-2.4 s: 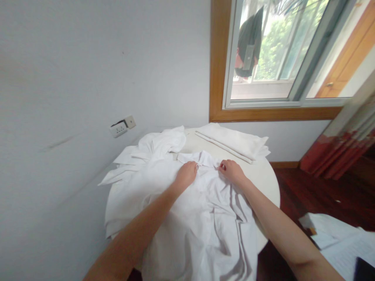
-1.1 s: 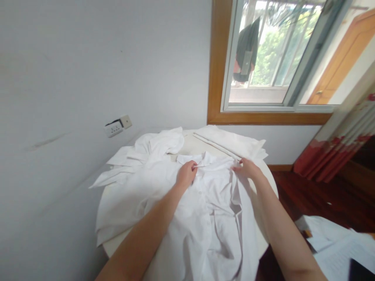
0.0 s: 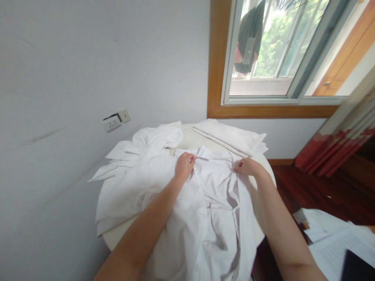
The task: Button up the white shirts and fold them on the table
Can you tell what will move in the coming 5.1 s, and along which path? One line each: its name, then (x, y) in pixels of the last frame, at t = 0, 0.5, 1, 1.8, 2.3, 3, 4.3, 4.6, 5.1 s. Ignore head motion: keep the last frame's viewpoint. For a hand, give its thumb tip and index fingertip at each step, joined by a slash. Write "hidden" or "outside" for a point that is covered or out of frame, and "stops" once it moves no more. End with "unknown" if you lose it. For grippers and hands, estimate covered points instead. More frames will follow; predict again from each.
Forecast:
white button-up shirt: (202, 212) (202, 212) (202, 213) (201, 209) (196, 209) stops
left hand: (195, 158)/(196, 158) (193, 161)/(195, 158) (192, 163)/(197, 161) (185, 158)/(186, 158) (183, 165)/(180, 159) (183, 166)/(179, 159) (201, 187)/(211, 182) (201, 186)/(212, 182) (200, 194)/(211, 192)
right hand: (233, 169)/(239, 170) (235, 161)/(238, 161) (245, 157)/(244, 157) (212, 157)/(211, 155) (201, 161)/(205, 152) (197, 165)/(199, 157) (228, 160)/(221, 150) (232, 160)/(224, 157) (235, 166)/(238, 163)

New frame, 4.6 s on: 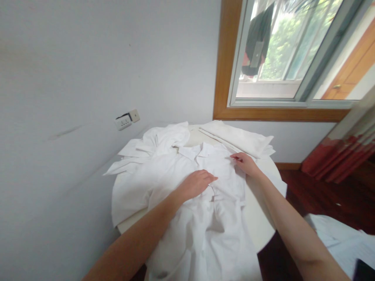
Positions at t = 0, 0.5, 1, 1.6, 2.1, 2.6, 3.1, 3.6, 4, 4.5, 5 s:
left hand: (208, 184)/(219, 181) (208, 192)/(219, 190) (213, 197)/(223, 192) (215, 200)/(224, 200) (214, 210)/(221, 210) (212, 184)/(216, 192) (202, 167)/(200, 158) (196, 166)/(197, 159) (194, 166)/(195, 164) (193, 158)/(193, 161) (195, 159)/(197, 158)
right hand: (238, 161)/(231, 157) (241, 167)/(245, 165) (240, 170)/(242, 171) (244, 167)/(244, 168) (218, 171)/(215, 169) (212, 175)/(208, 167) (211, 179)/(206, 169) (212, 156)/(211, 153) (205, 157)/(211, 159) (206, 156)/(207, 158) (206, 156)/(204, 155)

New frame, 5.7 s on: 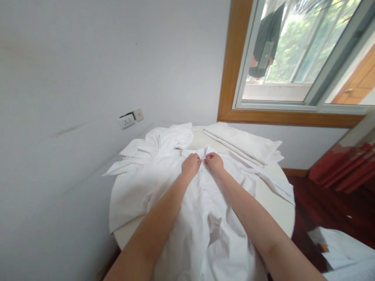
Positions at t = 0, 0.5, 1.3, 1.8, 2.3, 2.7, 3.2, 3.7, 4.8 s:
left hand: (200, 160)/(199, 159) (200, 159)/(199, 158) (195, 155)/(194, 160) (194, 153)/(194, 157) (197, 156)/(195, 160) stops

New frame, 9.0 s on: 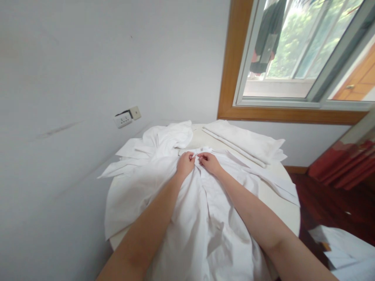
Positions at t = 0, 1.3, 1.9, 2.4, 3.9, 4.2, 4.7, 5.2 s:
left hand: (193, 157)/(194, 156) (195, 157)/(194, 156) (192, 155)/(195, 157) (195, 164)/(195, 160) (197, 162)/(198, 163) (197, 163)/(198, 163) (199, 160)/(198, 162) (200, 161)/(199, 162)
right hand: (201, 159)/(196, 157) (199, 159)/(196, 156) (200, 172)/(202, 165) (207, 167)/(204, 168) (205, 163)/(202, 162) stops

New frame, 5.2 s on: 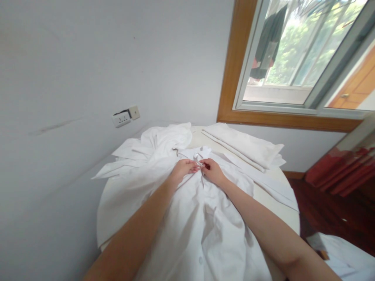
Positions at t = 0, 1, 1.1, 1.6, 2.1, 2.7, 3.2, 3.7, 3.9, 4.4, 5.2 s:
left hand: (199, 164)/(198, 165) (198, 165)/(195, 161) (198, 166)/(195, 161) (198, 164)/(196, 161) (198, 166)/(196, 162) (198, 167)/(196, 161) (198, 167)/(196, 160) (194, 167)/(194, 159) (194, 167)/(194, 162) (195, 174)/(193, 166) (195, 170)/(197, 167)
right hand: (203, 168)/(199, 163) (201, 167)/(197, 166) (201, 166)/(196, 167) (203, 167)/(197, 166) (203, 168)/(198, 166) (202, 165)/(198, 166) (202, 167)/(197, 165) (203, 166)/(199, 163) (203, 170)/(199, 168) (207, 181)/(203, 173) (207, 174)/(204, 164)

